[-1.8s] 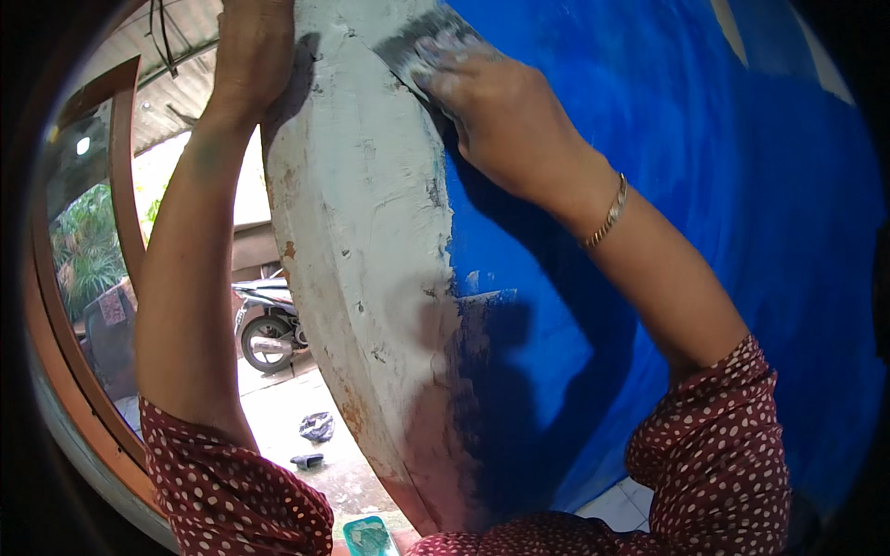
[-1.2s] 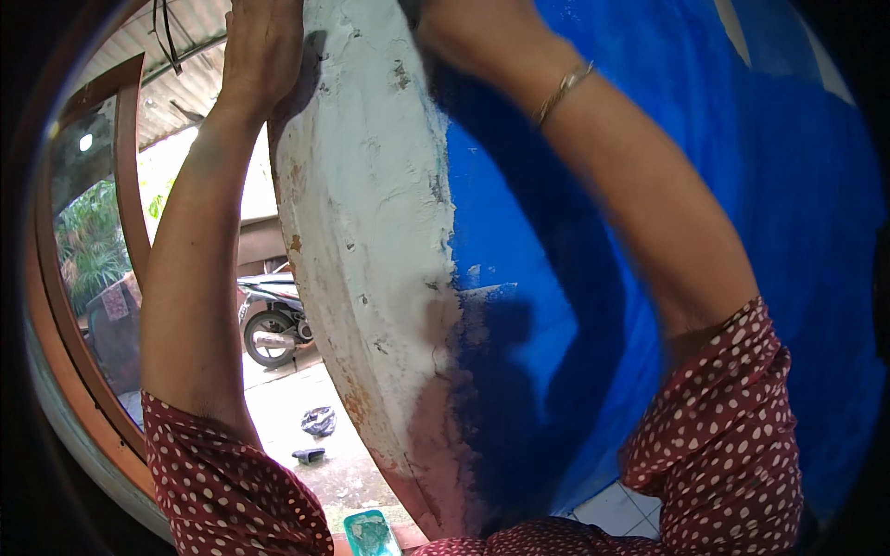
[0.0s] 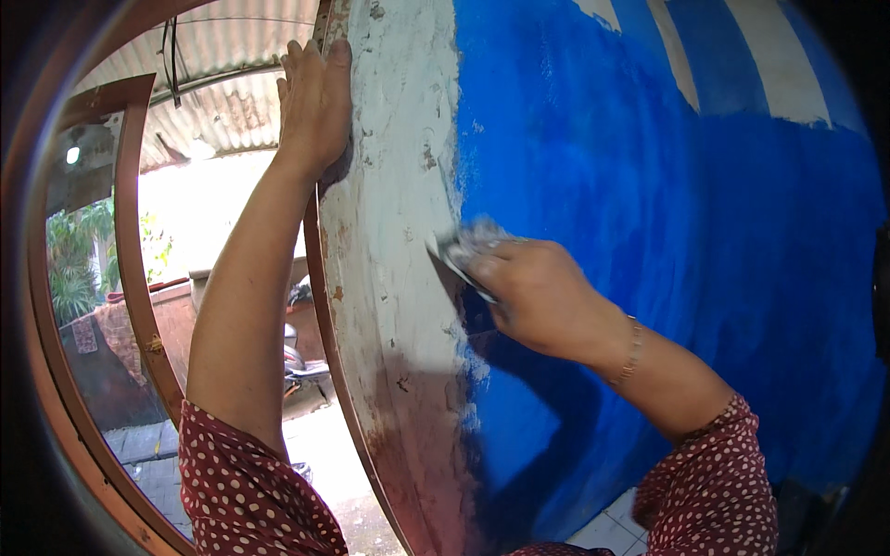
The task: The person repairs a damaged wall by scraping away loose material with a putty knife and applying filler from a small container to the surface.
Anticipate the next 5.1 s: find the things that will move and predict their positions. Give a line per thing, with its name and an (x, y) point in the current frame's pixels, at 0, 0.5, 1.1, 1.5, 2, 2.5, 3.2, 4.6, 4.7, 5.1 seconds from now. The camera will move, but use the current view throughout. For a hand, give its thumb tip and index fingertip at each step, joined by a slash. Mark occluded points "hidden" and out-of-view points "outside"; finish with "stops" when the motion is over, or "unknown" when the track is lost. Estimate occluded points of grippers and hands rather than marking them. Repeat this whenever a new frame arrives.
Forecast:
putty knife with teal handle: (466, 250) (465, 112) (464, 7) outside outside outside outside hidden hidden (398, 129)
left hand: (340, 49)/(307, 41) (345, 49)/(317, 44) (358, 52)/(318, 44) (371, 63)/(323, 49) (366, 60)/(323, 47) (339, 57)/(332, 56) (284, 56)/(330, 64) (422, 135)/(335, 64) (430, 141)/(335, 66) (414, 157)/(291, 53)
right hand: (494, 278)/(466, 258) outside outside outside outside outside outside outside outside (413, 175)/(413, 177)

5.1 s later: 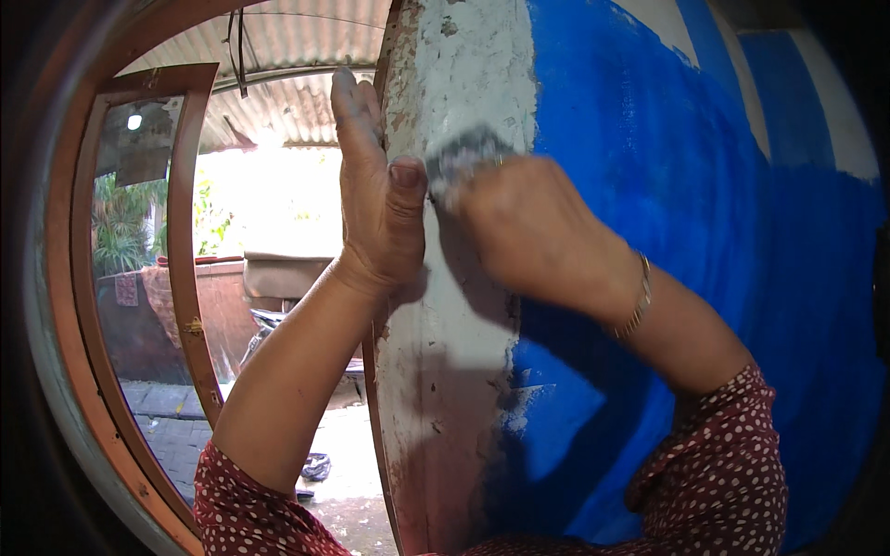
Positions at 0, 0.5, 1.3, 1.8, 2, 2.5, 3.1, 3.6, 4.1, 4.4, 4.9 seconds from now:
putty knife with teal handle: (466, 161) (477, 18) (451, 53) (443, 94) (439, 114) (525, 336) (572, 497) (664, 472) (654, 473) (602, 395) (479, 477)
left hand: (474, 224)/(341, 67) (455, 204)/(356, 76) (461, 187)/(360, 91) (469, 194)/(368, 99) (451, 190)/(355, 95) (433, 187)/(368, 93) (466, 261)/(413, 163) (527, 403)/(506, 306) (493, 424)/(481, 342) (332, 386)/(345, 336) (359, 383)/(391, 342)
right hand: (477, 217)/(478, 217) outside (490, 82)/(493, 86) (525, 1)/(516, 4) (487, 147)/(477, 139) (506, 45)/(510, 42) (583, 514)/(568, 505) (672, 480)/(677, 465) (665, 478)/(666, 467) (619, 408)/(603, 387) (490, 513)/(468, 491)

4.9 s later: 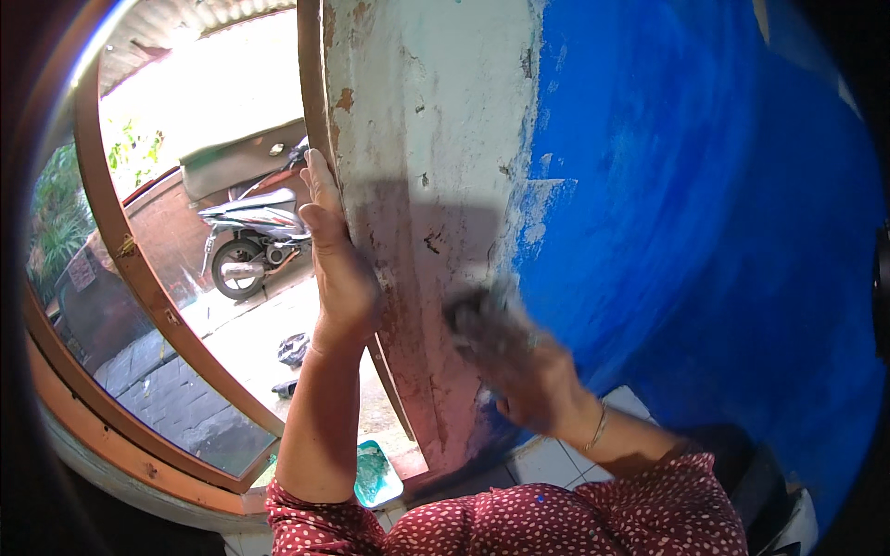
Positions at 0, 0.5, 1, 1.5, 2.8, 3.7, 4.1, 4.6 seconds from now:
putty knife with teal handle: (477, 320) (494, 164) (522, 443) (595, 487) (498, 531) (480, 442) (480, 452) (478, 415)
left hand: (301, 213)/(339, 157) (352, 192)/(361, 146) (447, 241)/(337, 167) (493, 408)/(494, 349) (420, 430)/(448, 422) (374, 281)/(357, 257) (377, 297)/(351, 274) (408, 328)/(378, 279)
right hand: (497, 366)/(468, 342) (508, 239)/(487, 177) (532, 460)/(515, 442) (598, 497)/(596, 481) (501, 535)/(504, 530) (489, 450)/(491, 447) (489, 449)/(489, 447) (482, 427)/(491, 419)

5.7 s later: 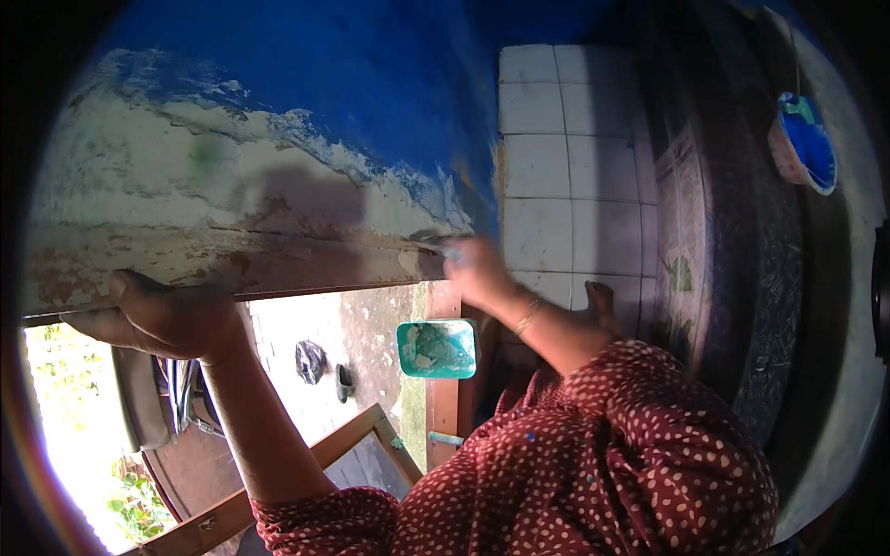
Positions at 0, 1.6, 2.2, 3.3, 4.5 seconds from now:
putty knife with teal handle: (442, 249) (427, 191) (421, 191) (332, 140) (245, 96)
left hand: (163, 227)/(71, 262) (147, 290)/(100, 300) (130, 292)/(83, 314) (130, 277)/(68, 304) (131, 281)/(78, 299)
right hand: (449, 260)/(436, 244) (426, 187)/(433, 179) (423, 185)/(431, 181) (348, 168)/(361, 145) (242, 86)/(301, 86)

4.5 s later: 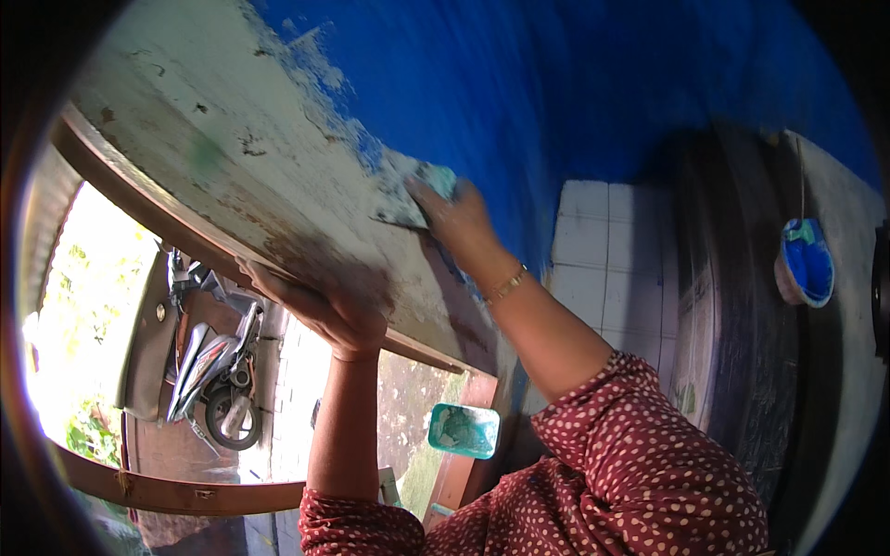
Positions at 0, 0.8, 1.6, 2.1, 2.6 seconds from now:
putty knife with teal handle: (406, 190) (443, 209) (315, 37) (278, 27) (503, 255)
right hand: (414, 187)/(441, 198) (442, 193)/(458, 211) (330, 41)/(365, 74) (312, 26)/(335, 60) (517, 238)/(515, 235)

